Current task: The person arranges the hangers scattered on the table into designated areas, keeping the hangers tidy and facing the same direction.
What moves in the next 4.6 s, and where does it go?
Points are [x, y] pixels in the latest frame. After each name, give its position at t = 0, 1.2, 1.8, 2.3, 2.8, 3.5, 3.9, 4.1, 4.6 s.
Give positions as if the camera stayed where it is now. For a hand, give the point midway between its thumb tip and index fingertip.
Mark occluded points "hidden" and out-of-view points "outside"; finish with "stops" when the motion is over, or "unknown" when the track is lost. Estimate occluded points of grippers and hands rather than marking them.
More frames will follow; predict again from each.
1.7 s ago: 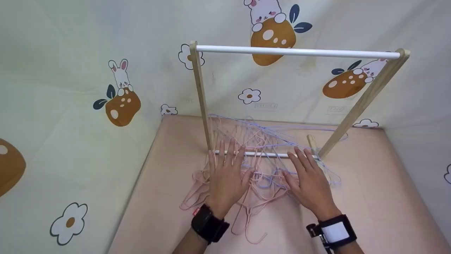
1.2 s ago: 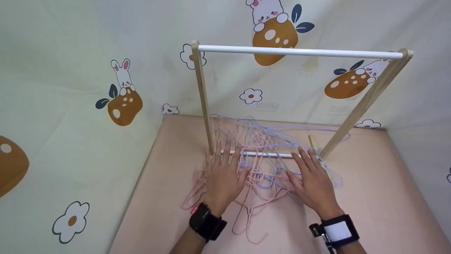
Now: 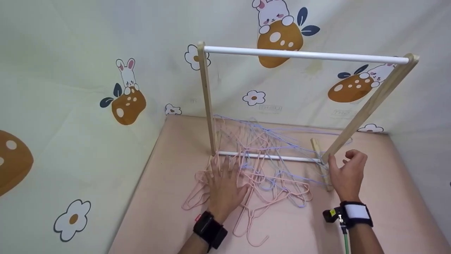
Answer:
pink wire hanger: [248, 164] [248, 164] [248, 164] [244, 159] [247, 157] [267, 148] [269, 130] [265, 120] [245, 105]
left hand: [240, 175] [229, 180] [225, 184] [221, 186] [224, 189] [245, 173] [242, 164] [237, 162] [219, 152]
right hand: [336, 157] [323, 151] [322, 152] [322, 152] [321, 153] stops

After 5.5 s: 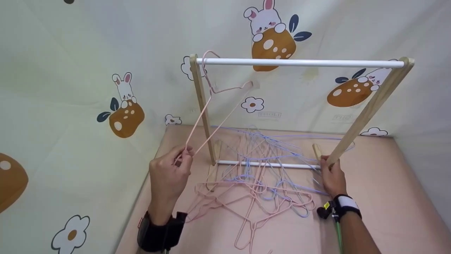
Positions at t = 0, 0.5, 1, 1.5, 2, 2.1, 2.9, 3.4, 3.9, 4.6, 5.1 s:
pink wire hanger: [254, 202] [254, 202] [254, 202] [254, 202] [254, 202] [254, 202] [254, 202] [254, 202] [254, 200] [251, 199] [247, 195]
left hand: [185, 152] [178, 151] [171, 154] [163, 159] [180, 169] [191, 172] [239, 202] [239, 202] [240, 200] [237, 199] [232, 198]

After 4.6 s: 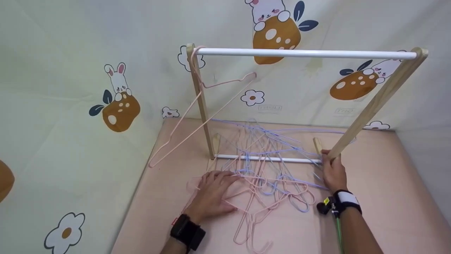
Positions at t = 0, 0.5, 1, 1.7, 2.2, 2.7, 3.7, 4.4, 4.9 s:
pink wire hanger: [250, 195] [247, 191] [247, 182] [249, 174] [255, 162] [251, 146] [219, 105] [216, 102] [213, 103]
left hand: [236, 194] [231, 193] [230, 187] [233, 181] [233, 171] [224, 164] [198, 135] [196, 128] [196, 127]

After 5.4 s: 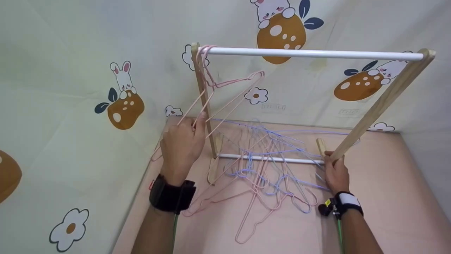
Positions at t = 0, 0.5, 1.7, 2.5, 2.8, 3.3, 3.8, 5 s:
left hand: [198, 125] [193, 122] [199, 132] [219, 165] [218, 172] [219, 177] [220, 180] [224, 180]

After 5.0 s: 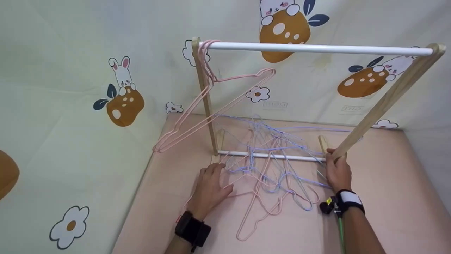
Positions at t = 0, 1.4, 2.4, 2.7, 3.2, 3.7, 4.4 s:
pink wire hanger: [242, 177] [242, 174] [243, 173] [244, 172] [244, 167] [241, 160] [235, 134]
left hand: [225, 177] [225, 178] [227, 184] [226, 184] [227, 182] [225, 180] [219, 158]

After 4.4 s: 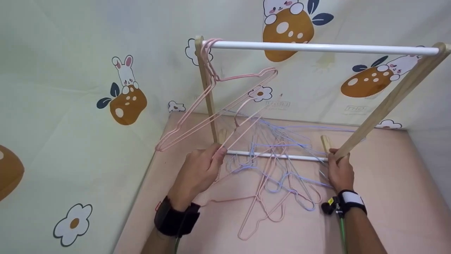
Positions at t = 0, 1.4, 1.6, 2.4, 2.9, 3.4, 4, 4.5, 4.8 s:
pink wire hanger: [238, 133] [226, 94] [224, 94] [229, 97] [230, 100] stops
left hand: [221, 157] [213, 115] [213, 113] [214, 117] [216, 117] [206, 118] [194, 115] [198, 125] [217, 140]

